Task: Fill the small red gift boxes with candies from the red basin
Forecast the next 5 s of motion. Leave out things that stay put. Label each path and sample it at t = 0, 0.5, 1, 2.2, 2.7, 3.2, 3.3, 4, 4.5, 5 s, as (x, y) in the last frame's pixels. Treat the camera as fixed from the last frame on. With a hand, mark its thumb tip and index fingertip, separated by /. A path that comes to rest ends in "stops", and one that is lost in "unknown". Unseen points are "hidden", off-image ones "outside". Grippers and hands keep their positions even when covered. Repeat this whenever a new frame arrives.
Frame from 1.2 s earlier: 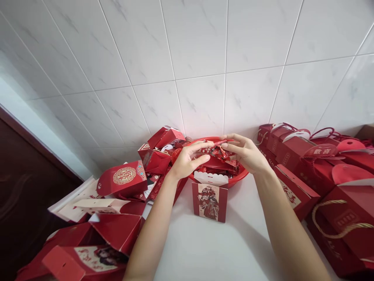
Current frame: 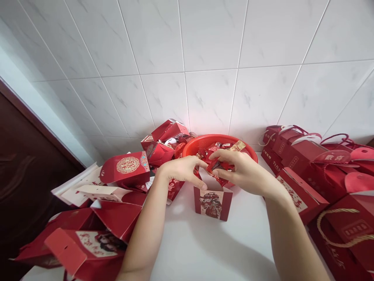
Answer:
red gift box with wedding couple illustration: (212, 201) (213, 201) (212, 183) hidden hidden hidden hidden hidden hidden hidden
red floral gift box: (224, 161) (224, 161) (224, 161) (224, 161) (224, 161) (224, 161) (224, 161) (222, 149) (209, 204) (217, 208)
left hand: (208, 189)/(210, 181) (207, 189)/(214, 179) (209, 155)/(214, 141) (194, 141)/(195, 137) (180, 139)/(183, 138) (187, 141)/(189, 140) (190, 142)/(191, 140) (201, 146)/(205, 142) (222, 165)/(220, 171) (213, 188)/(222, 180)
right hand: (217, 169)/(208, 166) (213, 169)/(211, 166) (225, 156)/(223, 146) unknown

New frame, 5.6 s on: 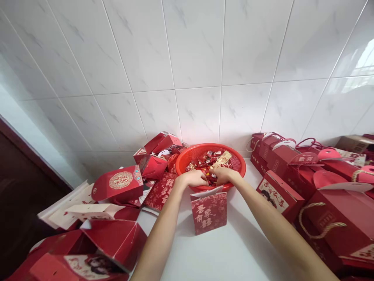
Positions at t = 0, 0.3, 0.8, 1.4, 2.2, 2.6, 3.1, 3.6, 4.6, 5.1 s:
red polka-dot candy packet: hidden hidden hidden (202, 161) (202, 157) (200, 156) (198, 154) (194, 152) (198, 148) (211, 155)
yellow and red wrapped candy: hidden (209, 162) (218, 151) (216, 170) stops
left hand: (206, 185)/(206, 187) (205, 189)/(206, 187) (216, 178)/(217, 176) (203, 159)/(204, 153) (206, 161)/(206, 153) (205, 160)/(203, 152) (205, 157)/(199, 149) (201, 155)/(194, 146) (199, 145)/(199, 142) (216, 160)/(215, 158)
right hand: (218, 185)/(210, 178) (214, 167)/(211, 166) (218, 156)/(218, 154) (220, 158)/(221, 151) (217, 159)/(220, 156) (217, 162)/(216, 157) (214, 162)/(215, 159) (215, 166)/(213, 157) (221, 161)/(219, 152) (216, 156)/(219, 155)

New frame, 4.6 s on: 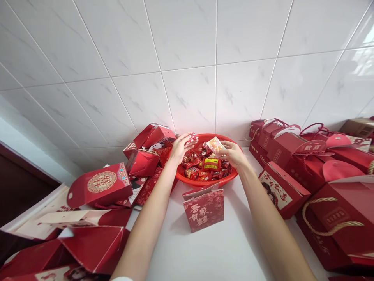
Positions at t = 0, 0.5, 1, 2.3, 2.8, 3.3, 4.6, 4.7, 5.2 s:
red polka-dot candy packet: (192, 140) (205, 148) (217, 145) (223, 142) (228, 141) (228, 141) (231, 140) stops
clear and orange snack packet: (216, 145) (217, 148) (226, 149) (230, 146) (234, 144) (234, 145) (237, 145) stops
gold candy packet: hidden hidden hidden (219, 150) (219, 150) (219, 150) (217, 146) (202, 142) (190, 154)
left hand: (192, 136)/(193, 134) (211, 153)/(210, 150) (203, 144)/(205, 142) (204, 152)/(210, 146) (214, 156)/(215, 152) (217, 151)/(215, 150) (215, 161)/(219, 162) (212, 161)/(215, 158) (218, 153)/(217, 155)
right hand: (216, 154)/(215, 144) (212, 149)/(214, 147) (221, 146)/(224, 144) (224, 144)/(227, 143) (228, 141)/(232, 141) (228, 143)/(231, 142) (231, 140)/(235, 140) stops

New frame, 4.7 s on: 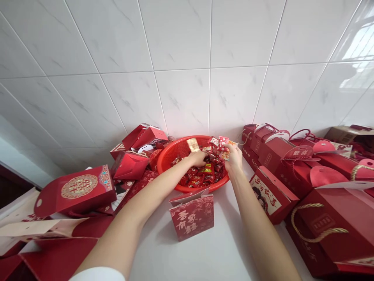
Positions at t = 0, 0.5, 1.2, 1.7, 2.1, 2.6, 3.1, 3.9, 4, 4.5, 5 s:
red polka-dot candy packet: (223, 144) (223, 144) (223, 144) (211, 132) (212, 133) (208, 143) (189, 168) (190, 189) (191, 190) hidden hidden
clear and orange snack packet: (229, 149) (229, 148) (229, 148) (223, 138) (230, 137) (226, 142) (205, 157) (203, 178) (203, 179) (191, 181) hidden
red candy packet with white label: (214, 142) (215, 142) (214, 142) (200, 135) (200, 141) (199, 157) (183, 187) (189, 202) hidden hidden hidden
gold candy packet: (193, 145) (182, 158) stops
left hand: (204, 164)/(208, 161) (210, 157)/(209, 159) (213, 151)/(210, 154) (200, 138)/(202, 142) (185, 152)/(193, 156) (182, 200)/(189, 205) (184, 208)/(183, 195) (182, 210)/(197, 183) (182, 210)/(198, 183) (182, 210)/(188, 195) (179, 205)/(193, 190)
right hand: (223, 144)/(227, 143) (223, 144)/(227, 144) (223, 143)/(227, 143) (215, 133)/(217, 130) (216, 135)/(220, 129) (214, 147)/(215, 138) (194, 173)/(195, 162) (195, 189)/(187, 187) (197, 189)/(188, 188) (179, 181)/(186, 183) (189, 177)/(188, 174)

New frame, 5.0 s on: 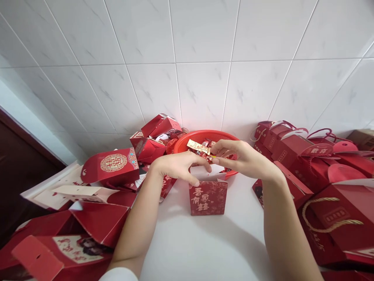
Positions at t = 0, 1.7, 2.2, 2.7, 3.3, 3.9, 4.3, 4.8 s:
red floral gift box: (167, 186) (167, 186) (167, 186) (167, 186) (165, 178) (185, 191) (189, 202) (199, 205)
left hand: (199, 185)/(211, 174) (195, 128)/(194, 125) (196, 133)/(196, 129) (191, 129)/(192, 128) (177, 131)/(177, 130) (199, 163)/(201, 156) (199, 165)/(191, 168) (196, 178)/(203, 179)
right hand: (213, 159)/(210, 158) outside unknown

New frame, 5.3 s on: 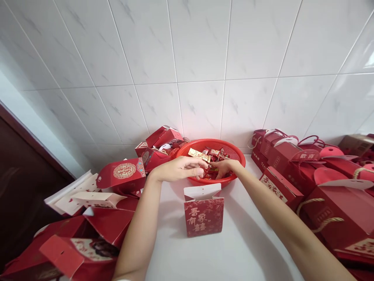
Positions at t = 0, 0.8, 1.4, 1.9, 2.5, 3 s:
left hand: (205, 173)/(209, 170) (198, 176)/(200, 173) (200, 181)/(205, 168) (206, 183)/(207, 166) (200, 181)/(204, 169) (211, 176)/(206, 162)
right hand: (219, 185)/(209, 161) (214, 181)/(211, 171) (214, 179)/(211, 169) (218, 166)/(217, 164) (220, 163)/(219, 160) (217, 164)/(217, 163)

